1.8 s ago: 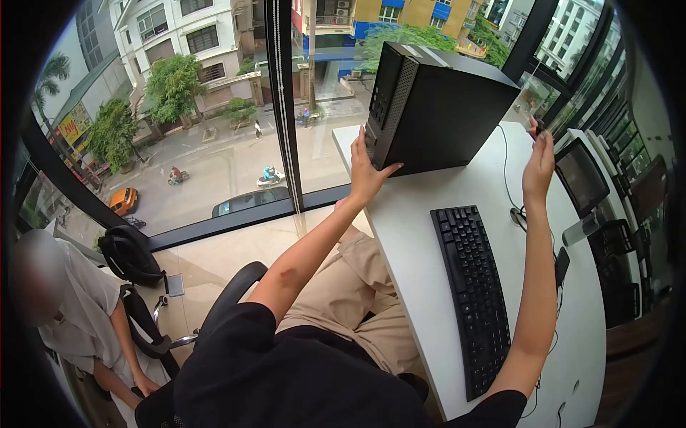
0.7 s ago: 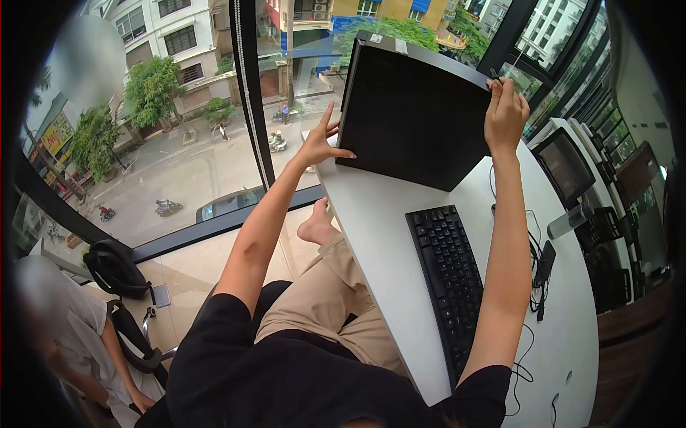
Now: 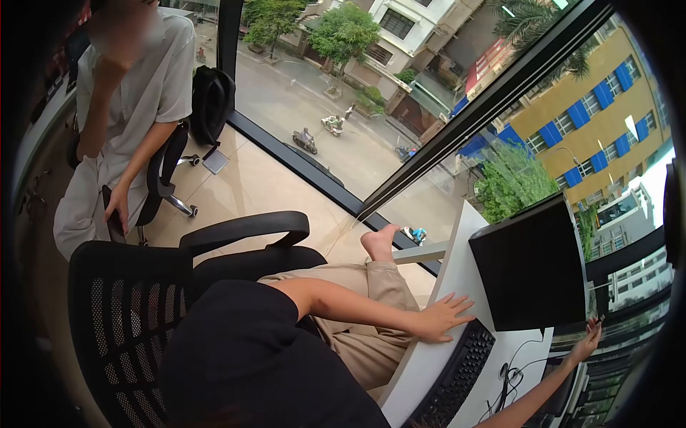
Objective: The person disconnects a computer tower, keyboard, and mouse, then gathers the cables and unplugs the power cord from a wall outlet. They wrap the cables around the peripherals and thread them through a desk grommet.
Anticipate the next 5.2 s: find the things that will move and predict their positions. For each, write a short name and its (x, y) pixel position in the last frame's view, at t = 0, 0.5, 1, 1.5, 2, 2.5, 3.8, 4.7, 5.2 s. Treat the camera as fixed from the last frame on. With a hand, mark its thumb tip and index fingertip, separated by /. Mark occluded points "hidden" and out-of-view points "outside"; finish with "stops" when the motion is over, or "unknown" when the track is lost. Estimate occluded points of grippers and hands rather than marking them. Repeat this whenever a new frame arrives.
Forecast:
black computer tower: (528, 265) (528, 265) (528, 265) (528, 265) (528, 265) (528, 265) (540, 267) (546, 265) (531, 246)
thin black mouse cable: (536, 362) (529, 376) (521, 380) (512, 382) (525, 400) (523, 411) (498, 417) outside outside
left hand: (449, 337)/(476, 313) (452, 337)/(467, 319) (452, 337)/(462, 325) (452, 335)/(461, 327) (456, 337)/(462, 330) (546, 302)/(579, 291) (554, 281)/(588, 266) (553, 273)/(575, 260) (498, 241)/(498, 219)
right hand: (599, 326)/(596, 318) (577, 363)/(579, 359) (569, 366)/(573, 364) (553, 348)/(557, 345) (550, 335)/(555, 330) (554, 334)/(557, 328) (551, 331)/(552, 327) (541, 332)/(561, 334) (515, 288)/(524, 317)

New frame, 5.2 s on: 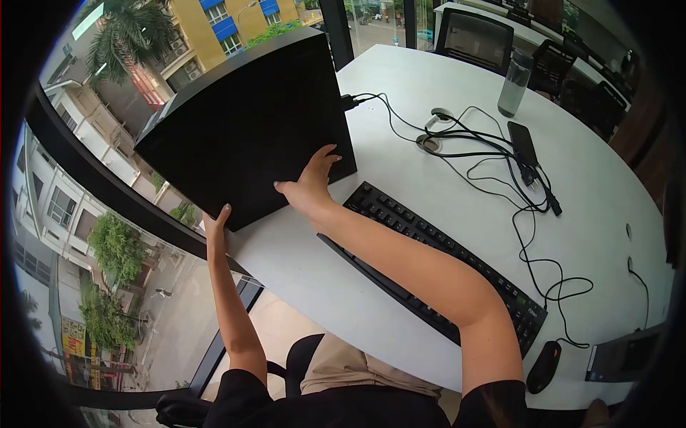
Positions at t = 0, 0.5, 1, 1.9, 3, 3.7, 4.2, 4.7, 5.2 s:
thick black power cord: (488, 148) (488, 148) (488, 148) (488, 148) (488, 148) (493, 154) (491, 169) (535, 178) (550, 176)
thin black mouse cable: (514, 203) (514, 203) (514, 203) (570, 248) (576, 186) (508, 292) stops
thin black keyboard cable: (517, 225) (517, 225) (517, 225) (572, 265) (589, 245) stops
left hand: (228, 204)/(212, 192) (260, 226)/(201, 215) (258, 226)/(204, 215) (401, 151)/(417, 131) (407, 110)/(400, 82) (454, 166)/(455, 137) (442, 167)/(438, 175) (464, 184)/(458, 177) (525, 128)/(526, 130)
right hand: (277, 184)/(332, 147) (298, 159)/(326, 115) (407, 212)/(417, 181) (586, 252)/(583, 250) (612, 215)/(613, 216) (538, 206)/(552, 193) (574, 204)/(581, 197) unknown

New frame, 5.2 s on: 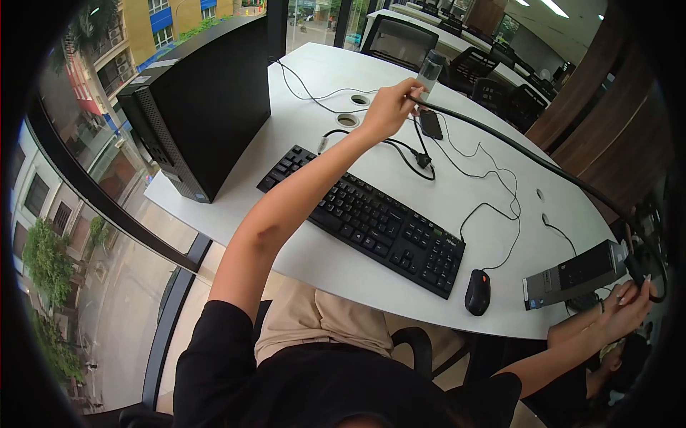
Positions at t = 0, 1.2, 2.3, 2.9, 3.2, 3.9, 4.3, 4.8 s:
black computer tower: (198, 107) (198, 107) (198, 107) (198, 107) (198, 107) (207, 103) (213, 101) (198, 105)
thick black power cord: (439, 118) (337, 199) (374, 202) (404, 192) (411, 194) (429, 181) (371, 156) (331, 149)
left hand: (421, 91)/(424, 94) (251, 279)/(253, 277) (261, 272)/(252, 272) (280, 280)/(276, 264) (199, 175)/(128, 173) (194, 152)/(123, 143) (189, 157)/(124, 139) (167, 159)/(116, 132)
right hand: (646, 284)/(644, 280) (349, 146)/(354, 145) (470, 136)/(475, 132) (455, 167)/(456, 164) (458, 152)/(462, 154) (439, 25)/(443, 14) (253, 26)/(259, 17) (214, 37)/(218, 24)

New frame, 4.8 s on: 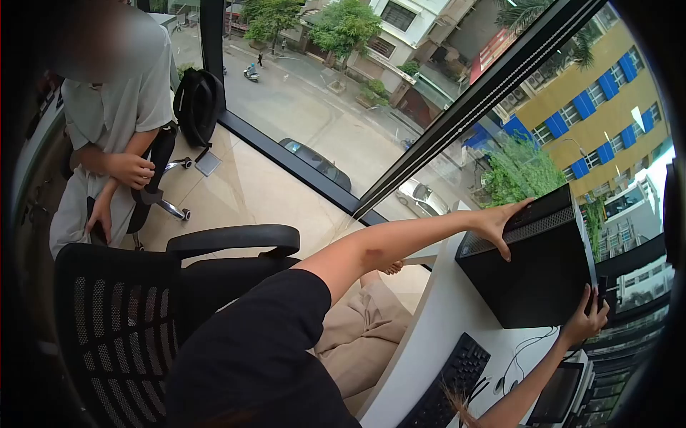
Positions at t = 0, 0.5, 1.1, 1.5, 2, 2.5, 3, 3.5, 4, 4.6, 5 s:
thick black power cord: (480, 387) (476, 400) (476, 421) outside (483, 415) (469, 389) (447, 384) (433, 385) (459, 409) (462, 399) (478, 399)
left hand: (504, 259)/(532, 195) (504, 238)/(534, 196) (505, 236)/(530, 200) (484, 264)/(503, 222) (441, 334)/(461, 318) (224, 238)/(190, 138) (56, 212)/(51, 210) (72, 212)/(66, 206) unknown
right hand: (589, 289)/(597, 289) (587, 291)/(593, 295) (604, 303)/(604, 306) (577, 364)/(569, 365) (541, 392)/(541, 401) (458, 391)/(477, 377) (442, 387)/(451, 376) (431, 390)/(437, 379) (408, 391)/(415, 382) (384, 379)/(391, 369) (385, 386)/(409, 383)

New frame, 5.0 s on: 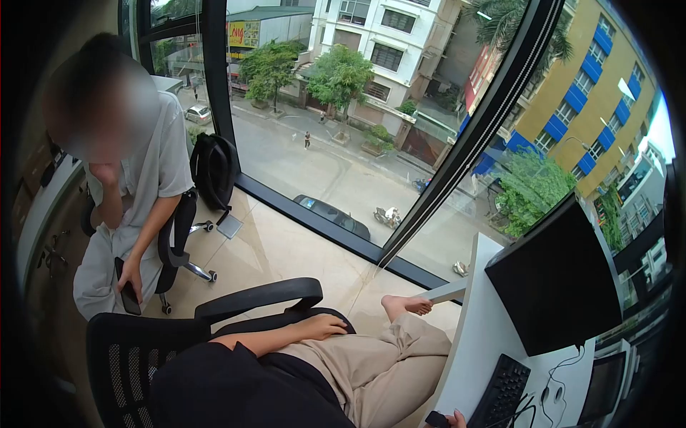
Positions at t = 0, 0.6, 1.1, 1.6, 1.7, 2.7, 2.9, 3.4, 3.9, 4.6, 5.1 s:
thick black power cord: (521, 412) (515, 423) (518, 411) (427, 410) (423, 411) (409, 418) (518, 425) outside outside outside outside
left hand: (333, 333)/(344, 330) (430, 355)/(495, 333) (358, 328)/(374, 293) outside/(428, 408) outside/(424, 411) outside/(401, 416) (410, 423)/(398, 410) outside/(409, 414) (412, 424)/(412, 418) (418, 426)/(428, 415) (426, 416)/(433, 415)
right hand: (428, 417)/(451, 411) (441, 416)/outside (440, 414)/(447, 414) (417, 418)/(436, 402) (419, 420)/(434, 409) outside/(420, 421) outside/(421, 424) outside/(440, 424) outside/(431, 421) (423, 427)/(444, 417) outside

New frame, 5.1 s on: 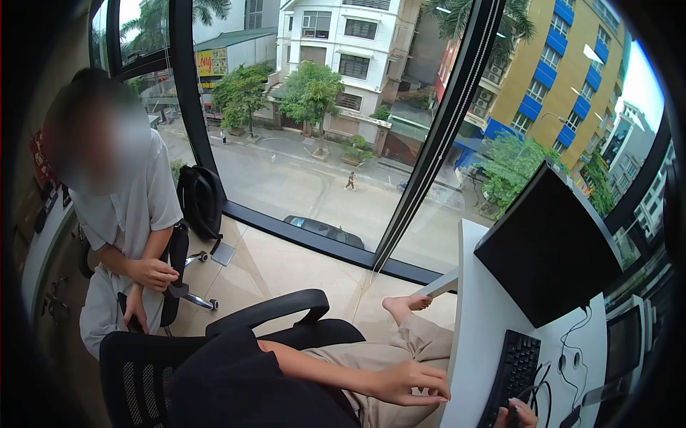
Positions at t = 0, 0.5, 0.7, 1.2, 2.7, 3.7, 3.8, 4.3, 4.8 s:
black computer tower: (548, 246) (554, 248) (556, 249) (554, 250) (549, 250) (547, 247) (545, 246) (532, 240) (530, 237)
thick black power cord: (536, 398) (542, 406) (544, 408) (540, 388) (541, 410) (538, 416) (537, 417) stops

